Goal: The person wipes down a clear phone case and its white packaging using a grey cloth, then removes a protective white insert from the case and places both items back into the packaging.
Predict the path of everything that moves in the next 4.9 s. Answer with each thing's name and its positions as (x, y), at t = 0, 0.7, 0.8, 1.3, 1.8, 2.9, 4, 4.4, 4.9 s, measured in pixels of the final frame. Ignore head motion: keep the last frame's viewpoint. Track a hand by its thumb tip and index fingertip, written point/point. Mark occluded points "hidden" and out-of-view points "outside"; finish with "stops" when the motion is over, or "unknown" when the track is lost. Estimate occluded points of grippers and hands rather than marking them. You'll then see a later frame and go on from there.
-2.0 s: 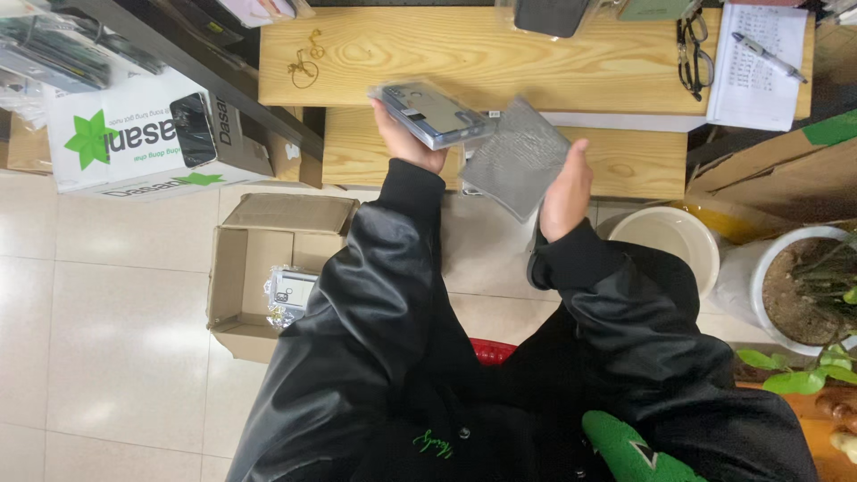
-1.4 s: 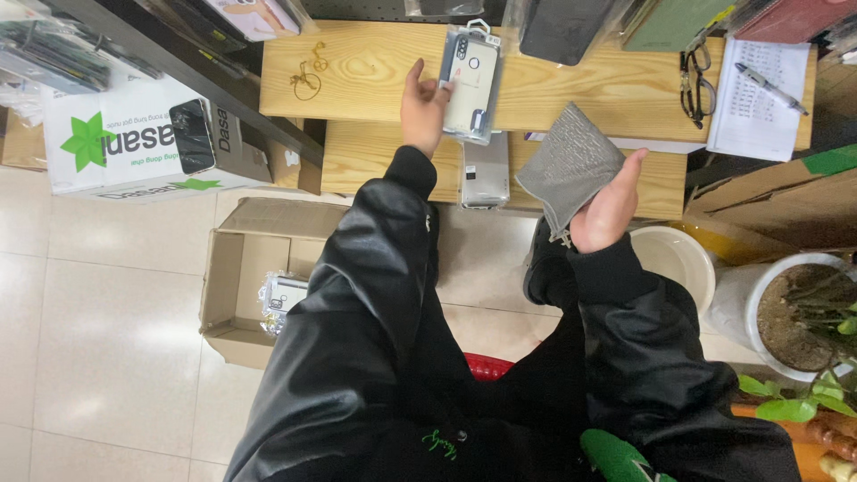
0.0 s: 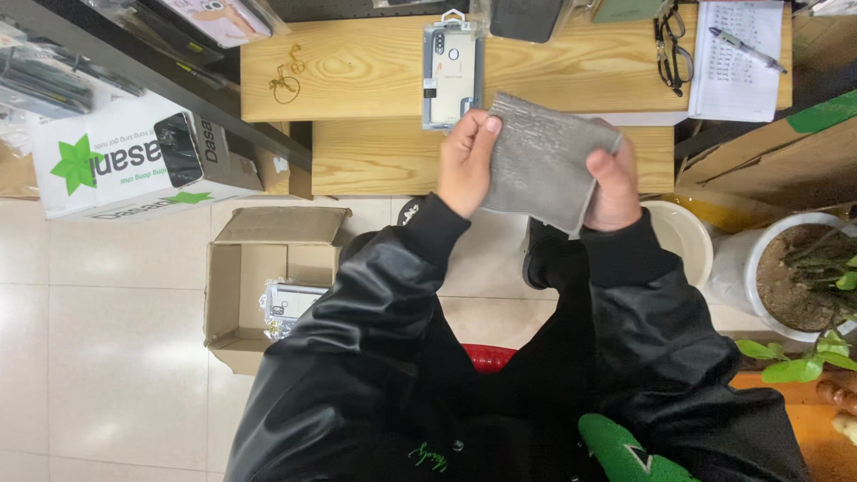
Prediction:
grey cloth: (545, 163) (607, 142) (606, 138) (607, 122) (671, 106) (607, 131) (535, 145) (500, 156) (451, 215)
white and grey IRIS case package: (466, 160) (470, 154) (471, 154) (477, 146) (584, 175) (585, 156) (522, 222) (485, 199) (428, 142)
left hand: (485, 117)/(495, 128) (491, 183)/(468, 174) (500, 185)/(466, 171) (510, 176)/(468, 164) (504, 219)/(556, 190) (515, 178)/(467, 124) (496, 197)/(522, 150) (466, 150)/(503, 140) (378, 126)/(413, 87)
right hand: (580, 148)/(563, 136) (678, 119)/(643, 99) (676, 119)/(642, 101) (674, 101)/(640, 84) (735, 106)/(709, 101) (579, 114)/(568, 106) (528, 198)/(535, 127) (477, 237)/(463, 177) (458, 273)/(423, 233)

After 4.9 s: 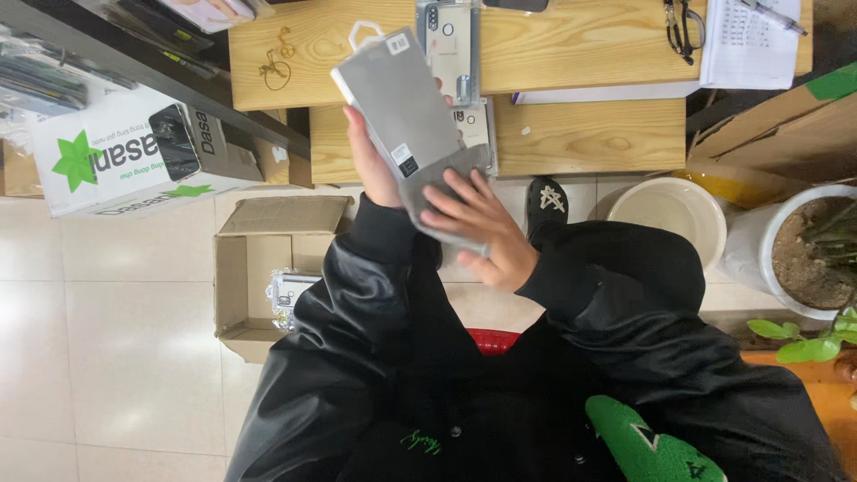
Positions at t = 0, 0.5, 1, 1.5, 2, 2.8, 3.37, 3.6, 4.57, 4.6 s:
grey cloth: (446, 198) (522, 165) (518, 169) (529, 144) (509, 142) (524, 139) (523, 148) (550, 120) (462, 177) (456, 185)
white and grey IRIS case package: (406, 120) (492, 151) (482, 142) (513, 170) (482, 153) (503, 177) (465, 146) (472, 165) (447, 125) (439, 127)
left hand: (365, 108)/(403, 65) (515, 224)/(472, 102) (505, 203)/(460, 89) (521, 208)/(504, 116) (503, 207)/(461, 100) (522, 224)/(495, 117) (442, 179)/(413, 92) (434, 150)/(493, 123) (403, 115)/(465, 103) (399, 121)/(458, 95)
right hand: (455, 258)/(418, 218) (539, 189)/(502, 115) (531, 188)/(500, 135) (551, 144)/(519, 90) (510, 140)/(497, 98) (539, 161)/(519, 93) (555, 125)/(527, 122) (571, 145)/(552, 85) (437, 244)/(413, 199) (435, 251)/(408, 207)

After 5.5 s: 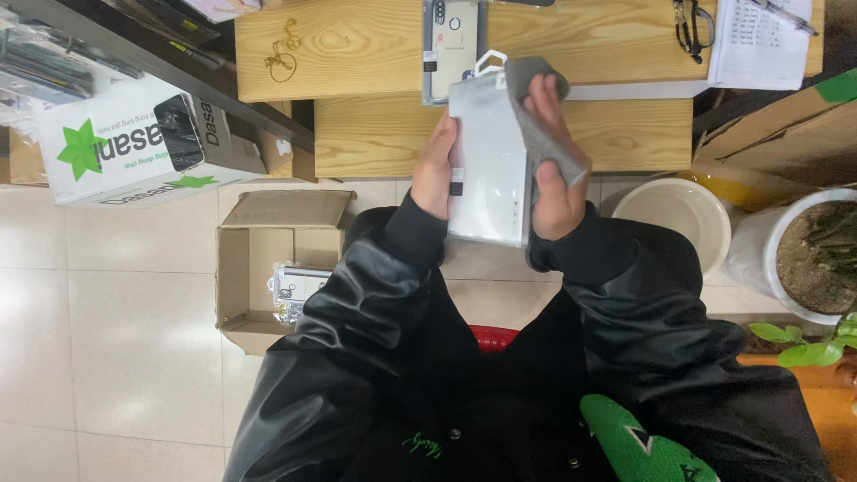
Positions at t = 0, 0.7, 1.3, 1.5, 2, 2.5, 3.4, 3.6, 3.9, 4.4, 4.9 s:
grey cloth: (542, 127) (530, 152) (503, 173) (498, 197) (519, 188) (545, 131) (449, 177) (456, 194) (538, 149) (483, 156) (466, 206)
white and grey IRIS case package: (486, 161) (480, 150) (454, 123) (433, 114) (415, 100) (457, 128) (434, 115) (409, 114) (444, 118) (463, 124) (398, 122)
left hand: (452, 119)/(471, 98) (441, 113)/(448, 79) (410, 100)/(411, 74) (390, 98)/(388, 73) (356, 97)/(430, 49) (466, 127)/(446, 69) (421, 102)/(418, 78) (377, 92)/(384, 73) (448, 112)/(404, 66) (452, 128)/(445, 82) (359, 97)/(368, 81)
right hand: (546, 164)/(534, 99) (546, 181)/(518, 129) (520, 196)/(489, 151) (517, 212)/(479, 176) (541, 176)/(511, 140) (590, 133)/(570, 110) (457, 221)/(438, 190) (479, 224)/(451, 206) (601, 128)/(549, 104) (482, 185)/(468, 134) (475, 215)/(450, 189)

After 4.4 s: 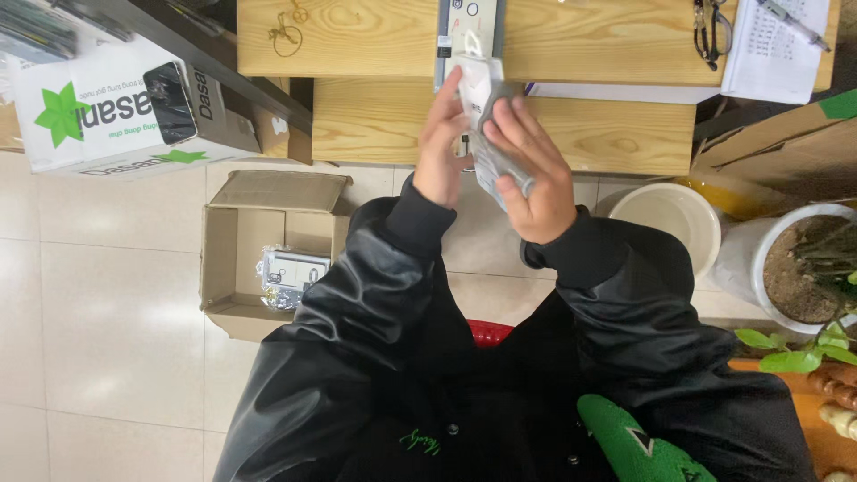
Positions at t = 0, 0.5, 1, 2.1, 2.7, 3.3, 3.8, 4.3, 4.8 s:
grey cloth: (503, 150) (482, 200) (510, 155) (554, 138) (543, 116) (526, 117) (489, 143) (458, 189) (491, 155)
white and grey IRIS case package: (479, 114) (413, 107) (434, 107) (512, 149) (499, 174) (494, 179) (487, 134) (415, 112) (432, 117)
left hand: (470, 118)/(462, 69) (377, 78)/(382, 62) (408, 79)/(399, 63) (528, 151)/(498, 89) (488, 160)/(519, 123) (473, 126)/(527, 108) (432, 97)/(503, 92) (350, 75)/(418, 49) (378, 98)/(436, 78)
right hand: (501, 180)/(489, 125) (491, 210)/(465, 181) (505, 185)/(481, 145) (571, 143)/(550, 86) (530, 154)/(539, 86) (510, 190)/(511, 111) (465, 199)/(459, 141) (464, 226)/(438, 195) (459, 216)/(448, 166)

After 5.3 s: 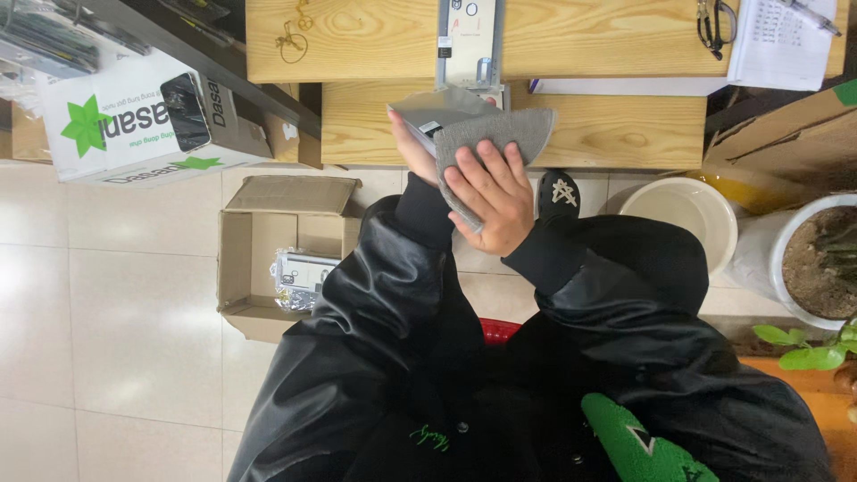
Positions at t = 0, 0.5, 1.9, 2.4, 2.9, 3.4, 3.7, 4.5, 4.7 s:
grey cloth: (485, 150) (536, 139) (521, 135) (577, 118) (542, 152) (542, 135) (532, 144) (528, 137) (510, 143)
white and grey IRIS case package: (439, 118) (414, 115) (486, 171) (522, 150) (494, 120) (476, 118) (454, 97) (457, 108) (443, 104)
left hand: (389, 103)/(442, 88) (346, 106)/(396, 70) (468, 124)/(505, 119) (515, 178)/(522, 102) (505, 160)/(479, 70) (505, 151)/(488, 78) (482, 129)/(442, 53) (490, 136)/(469, 71) (479, 126)/(448, 62)
right hand: (448, 213)/(442, 171) (572, 134)/(552, 153) (481, 197)/(471, 143) (620, 117)/(596, 73) (567, 148)/(537, 103) (557, 134)/(533, 93) (569, 131)/(530, 99) (523, 142)/(522, 99) (501, 159)/(498, 121)

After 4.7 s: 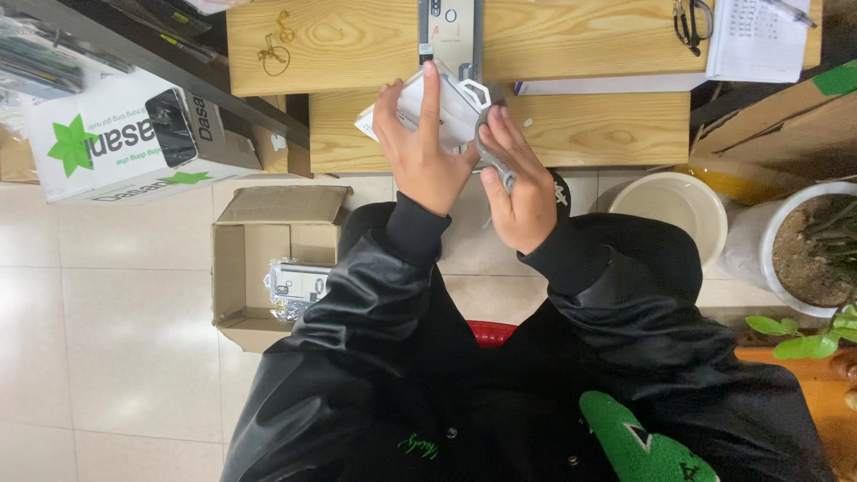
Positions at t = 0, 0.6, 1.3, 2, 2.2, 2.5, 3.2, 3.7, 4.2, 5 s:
grey cloth: (495, 150) (552, 138) (547, 147) (528, 150) (531, 148) (546, 128) (567, 107) (551, 118) (519, 167) (505, 154)
white and grey IRIS case package: (428, 112) (496, 133) (511, 182) (472, 123) (476, 123) (503, 145) (510, 169) (501, 152) (460, 121) (438, 108)
left hand: (466, 132)/(430, 71) (513, 181)/(475, 80) (518, 226)/(527, 154) (494, 161)/(453, 77) (501, 163)/(454, 77) (516, 183)/(491, 98) (484, 146)/(482, 131) (528, 199)/(485, 93) (492, 165)/(433, 70) (473, 138)/(401, 64)
right hand: (488, 167)/(483, 128) (599, 128)/(542, 90) (585, 150)/(515, 119) (554, 149)/(516, 106) (563, 139)/(518, 97) (571, 123)/(529, 79) (554, 110)/(559, 86) (598, 104)/(559, 74) (543, 146)/(512, 114) (507, 142)/(488, 112)

